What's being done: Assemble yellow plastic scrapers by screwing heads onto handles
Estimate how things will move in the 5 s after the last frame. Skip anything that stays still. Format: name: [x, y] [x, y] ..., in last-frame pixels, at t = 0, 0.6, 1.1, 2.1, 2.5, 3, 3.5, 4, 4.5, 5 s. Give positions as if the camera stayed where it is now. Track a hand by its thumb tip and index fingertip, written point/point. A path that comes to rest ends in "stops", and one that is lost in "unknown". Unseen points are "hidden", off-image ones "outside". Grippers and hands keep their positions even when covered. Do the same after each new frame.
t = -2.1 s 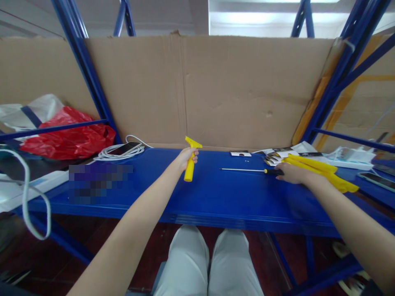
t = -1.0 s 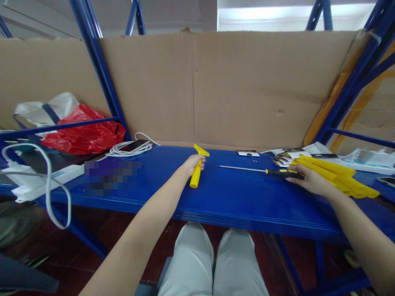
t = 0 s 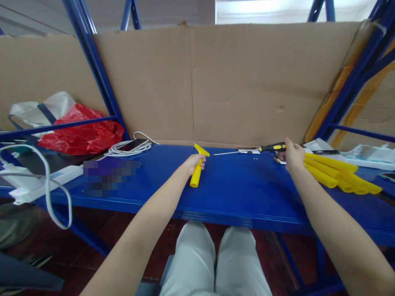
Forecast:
right hand: [283, 135]/[288, 145] [281, 134]/[285, 144] [282, 136]/[285, 144] [284, 137]/[287, 145] [286, 137]/[289, 146] [282, 133]/[284, 142] [281, 135]/[279, 143] [278, 136]/[276, 144] [280, 138]/[276, 144] [282, 134]/[282, 146]

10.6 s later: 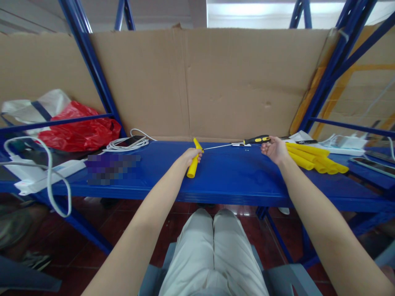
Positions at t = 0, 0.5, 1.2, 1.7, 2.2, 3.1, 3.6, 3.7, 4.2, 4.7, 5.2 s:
yellow plastic scraper: [195, 159] [196, 159] [196, 159] [196, 159] [195, 159] [196, 159] [197, 159] [197, 159] [196, 159] [197, 159] [206, 155]
black and yellow screwdriver: [243, 142] [244, 143] [244, 143] [243, 143] [243, 144] [245, 148] [245, 149] [245, 149] [245, 151] [244, 157] [243, 159]
left hand: [201, 153]/[204, 151] [202, 153]/[204, 151] [202, 153]/[204, 151] [202, 153]/[203, 151] [202, 153]/[203, 151] [204, 154]/[204, 151] [203, 155]/[204, 153] [203, 154]/[204, 153] [202, 152]/[202, 151] [203, 152]/[203, 149] [210, 155]/[215, 143]
right hand: [268, 133]/[269, 140] [267, 129]/[269, 140] [265, 132]/[267, 140] [267, 136]/[267, 140] [265, 131]/[266, 141] [265, 138]/[265, 145] [264, 142]/[266, 149] [264, 142]/[266, 149] [264, 141]/[265, 148] [261, 151]/[261, 158] [259, 149]/[259, 149]

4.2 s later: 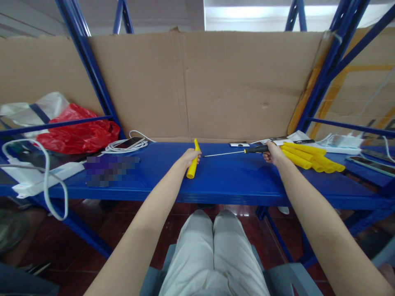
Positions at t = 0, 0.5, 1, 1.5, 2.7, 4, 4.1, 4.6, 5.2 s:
yellow plastic scraper: [194, 160] [196, 160] [204, 156] [208, 155] [218, 155] [215, 149] [215, 149] [215, 157] [220, 160]
small metal screw: [245, 150] [245, 150] [245, 150] [245, 150] [245, 150] [245, 150] [245, 150] [245, 150] [237, 147]
left hand: [201, 153]/[201, 152] [201, 153]/[202, 150] [209, 155]/[214, 144] [212, 154]/[219, 144] [217, 158]/[225, 153] [214, 153]/[223, 144] [213, 155]/[224, 145] [221, 153]/[219, 140] [229, 158]/[227, 145]
right hand: [262, 141]/[263, 148] [260, 151]/[260, 158] [258, 149]/[257, 149] [246, 151]/[244, 152] [229, 150]/[230, 150] [224, 146]/[226, 148] [224, 146]/[226, 148] [251, 152]/[249, 151] [244, 148]/[241, 150]

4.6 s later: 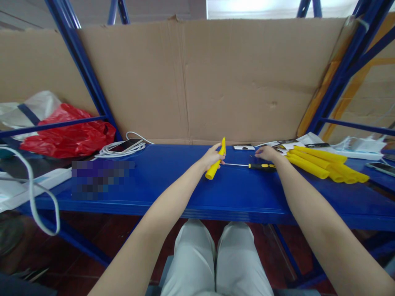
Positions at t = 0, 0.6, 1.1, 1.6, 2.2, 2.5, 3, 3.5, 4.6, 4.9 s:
black and yellow screwdriver: [248, 165] [248, 165] [248, 165] [248, 165] [248, 165] [248, 165] [248, 165] [248, 165] [248, 163] [246, 156]
small metal screw: [251, 155] [243, 151] [236, 147] [233, 147] [234, 146] hidden hidden hidden hidden hidden
left hand: [224, 158]/[223, 143] [233, 164]/[231, 149] [232, 161]/[230, 146] [231, 161]/[230, 147] [230, 160]/[230, 146] [231, 160]/[230, 145] [231, 159]/[231, 145] [229, 160]/[229, 147] [216, 153]/[209, 142] [216, 153]/[208, 142]
right hand: [256, 155]/[254, 154] [250, 151]/[247, 153] [235, 148]/[237, 149] [231, 148]/[234, 149] [231, 147]/[235, 145] [232, 148]/[232, 143] [230, 147]/[229, 146] [230, 147]/[228, 146] [261, 166]/[261, 162] [257, 158]/[260, 154]

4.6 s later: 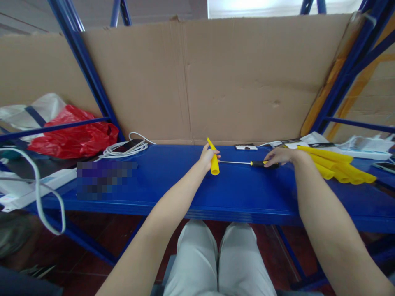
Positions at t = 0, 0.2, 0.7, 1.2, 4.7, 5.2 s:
black and yellow screwdriver: [250, 164] [249, 156] [260, 140] [264, 138] stops
right hand: [263, 166]/[264, 162] [260, 159]/[263, 155] [273, 129]/[281, 131] [284, 126]/[288, 130] [290, 127]/[294, 132] [301, 130]/[288, 130]

